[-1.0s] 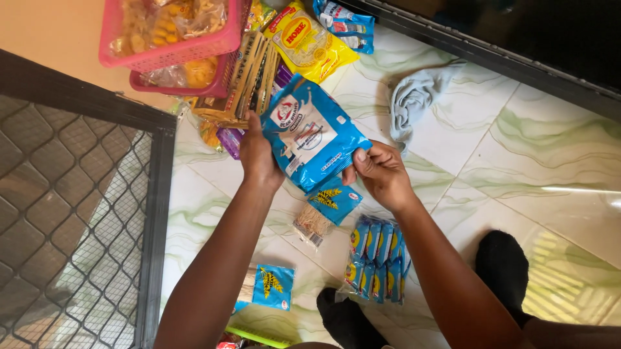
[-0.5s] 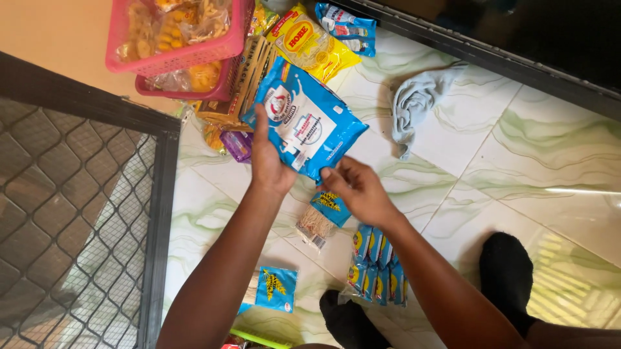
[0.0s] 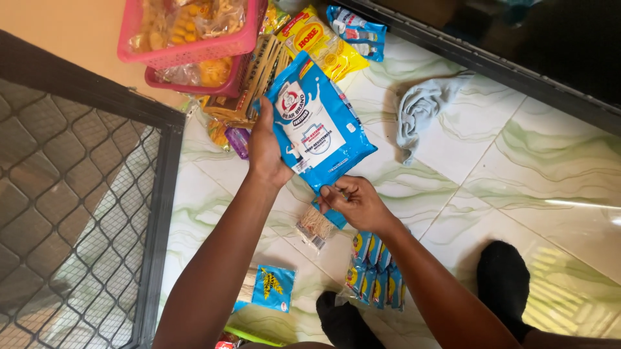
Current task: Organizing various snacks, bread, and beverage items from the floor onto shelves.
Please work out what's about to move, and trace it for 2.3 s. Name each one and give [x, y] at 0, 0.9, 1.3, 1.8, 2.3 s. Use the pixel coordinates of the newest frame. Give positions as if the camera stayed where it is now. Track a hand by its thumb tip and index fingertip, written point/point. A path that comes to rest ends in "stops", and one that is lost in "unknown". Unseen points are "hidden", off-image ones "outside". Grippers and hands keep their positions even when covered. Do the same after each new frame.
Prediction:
blue Bear Brand milk pouch: [314, 124] outside outside outside outside
left hand: [262, 96]/[295, 85] [413, 46]/[402, 24] outside outside outside
right hand: [328, 188]/[325, 198] outside outside outside outside

